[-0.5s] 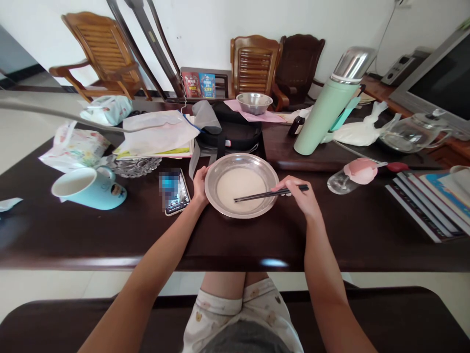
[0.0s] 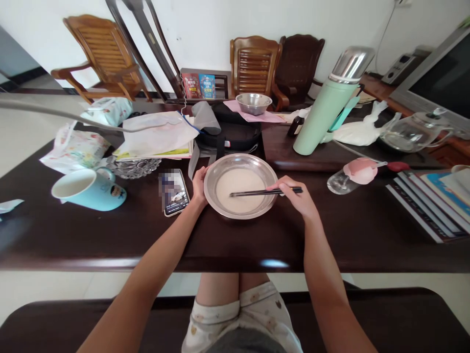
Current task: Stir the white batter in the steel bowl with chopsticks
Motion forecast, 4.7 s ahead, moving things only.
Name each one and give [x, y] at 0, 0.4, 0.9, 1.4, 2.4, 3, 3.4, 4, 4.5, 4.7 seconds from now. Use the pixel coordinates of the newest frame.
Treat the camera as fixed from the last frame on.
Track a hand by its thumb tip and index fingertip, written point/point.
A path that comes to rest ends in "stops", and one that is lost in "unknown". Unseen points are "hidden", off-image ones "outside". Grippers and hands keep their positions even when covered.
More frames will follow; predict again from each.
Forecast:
pair of black chopsticks: [266, 192] [275, 193] [270, 194] [266, 190] [266, 190] [268, 190] [271, 193] [278, 188] [285, 190] [272, 194]
left hand: [207, 163]/[213, 169] [206, 165]/[216, 164] [204, 165]/[217, 162] [204, 168]/[215, 170] [199, 166]/[211, 164] [202, 174]/[210, 177] [204, 178]/[210, 185] [206, 178]/[216, 182] stops
right hand: [279, 183]/[271, 191] [288, 177]/[278, 188] [283, 182]/[273, 191] [278, 182]/[270, 190] [273, 187]/[265, 193] [283, 183]/[272, 190] [287, 184]/[275, 191] [293, 182]/[280, 188] [302, 178]/[286, 187] [290, 184]/[277, 191]

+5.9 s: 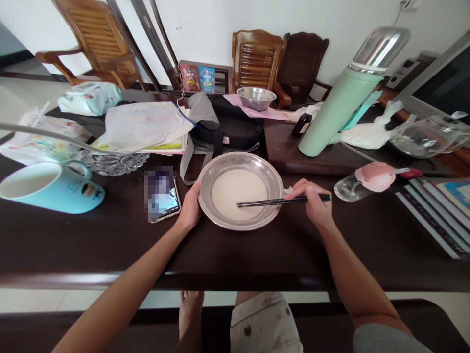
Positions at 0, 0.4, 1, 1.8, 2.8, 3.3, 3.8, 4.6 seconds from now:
pair of black chopsticks: [283, 201] [282, 201] [279, 195] [278, 196] [275, 205] [270, 198] [284, 200] [273, 204]
right hand: [305, 187]/[288, 196] [301, 188]/[284, 197] [297, 190]/[281, 195] [295, 191]/[280, 196] [296, 193]/[279, 200] [288, 197]/[275, 201] [300, 191]/[284, 201] [293, 195]/[280, 208]

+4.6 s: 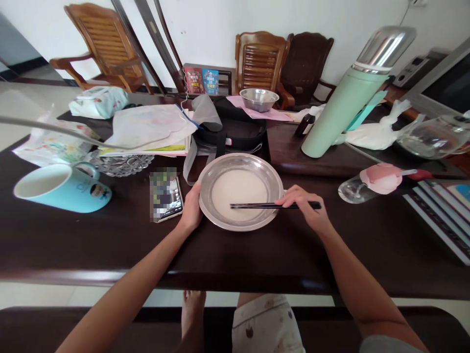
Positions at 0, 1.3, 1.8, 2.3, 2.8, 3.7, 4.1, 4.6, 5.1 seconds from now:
pair of black chopsticks: [275, 205] [276, 201] [281, 202] [285, 204] [272, 203] [287, 201] [287, 202] [277, 206] [273, 198]
left hand: [203, 181]/[213, 177] [194, 188]/[199, 193] [193, 193]/[197, 201] [195, 184]/[202, 184] [198, 183]/[208, 179] stops
right hand: [295, 197]/[282, 209] [294, 197]/[282, 207] [298, 197]/[285, 209] [305, 194]/[288, 209] [290, 201]/[279, 209] [304, 192]/[288, 207] [306, 192]/[290, 207] [295, 198]/[283, 210] [288, 201]/[278, 206]

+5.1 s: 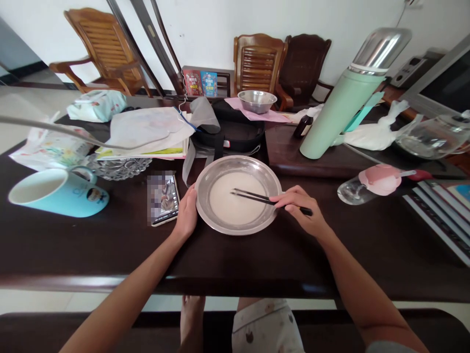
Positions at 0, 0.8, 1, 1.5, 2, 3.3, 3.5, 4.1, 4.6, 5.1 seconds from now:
pair of black chopsticks: [272, 201] [275, 201] [282, 210] [271, 206] [279, 201] [287, 205] [270, 209] [287, 206] [277, 211] [271, 204]
right hand: [287, 204]/[277, 210] [290, 202]/[279, 209] [304, 197]/[287, 213] [289, 207]/[277, 213] [297, 198]/[282, 207] [308, 196]/[289, 210] [291, 208]/[277, 215] [307, 196]/[288, 212] [301, 201]/[283, 216] [289, 207]/[276, 211]

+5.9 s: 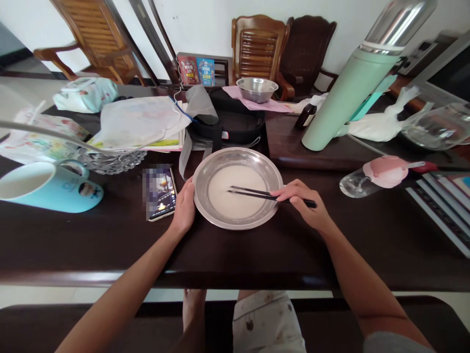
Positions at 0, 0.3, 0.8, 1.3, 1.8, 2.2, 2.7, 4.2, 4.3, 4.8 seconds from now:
pair of black chopsticks: [272, 196] [271, 201] [271, 197] [281, 196] [284, 199] [285, 199] [275, 202] [284, 196] [282, 201] [271, 203]
right hand: [290, 198]/[278, 203] [293, 198]/[278, 208] [290, 198]/[276, 203] [302, 191]/[285, 202] [308, 190]/[287, 204] [311, 189]/[288, 201] [300, 195]/[281, 207] [306, 189]/[287, 201] [306, 191]/[286, 206] [294, 199]/[279, 209]

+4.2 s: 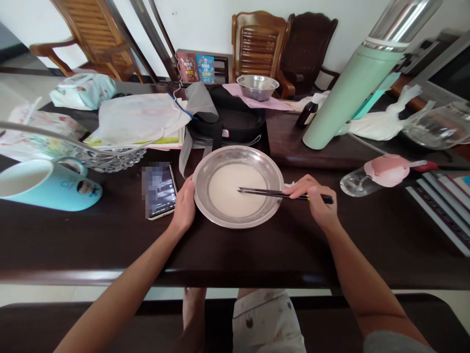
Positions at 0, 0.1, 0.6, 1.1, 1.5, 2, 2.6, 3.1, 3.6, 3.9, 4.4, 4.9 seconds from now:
pair of black chopsticks: [285, 194] [282, 199] [272, 201] [272, 195] [270, 196] [276, 193] [283, 200] [271, 199] [273, 194] [272, 199] [277, 192] [285, 197]
right hand: [307, 187]/[287, 200] [307, 190]/[286, 204] [295, 198]/[279, 207] [290, 195]/[278, 202] [289, 197]/[277, 202] [293, 192]/[280, 201] [307, 190]/[288, 206] [292, 197]/[278, 206] [291, 197]/[278, 203] [293, 197]/[279, 205] [296, 192]/[281, 200] [308, 188]/[288, 203]

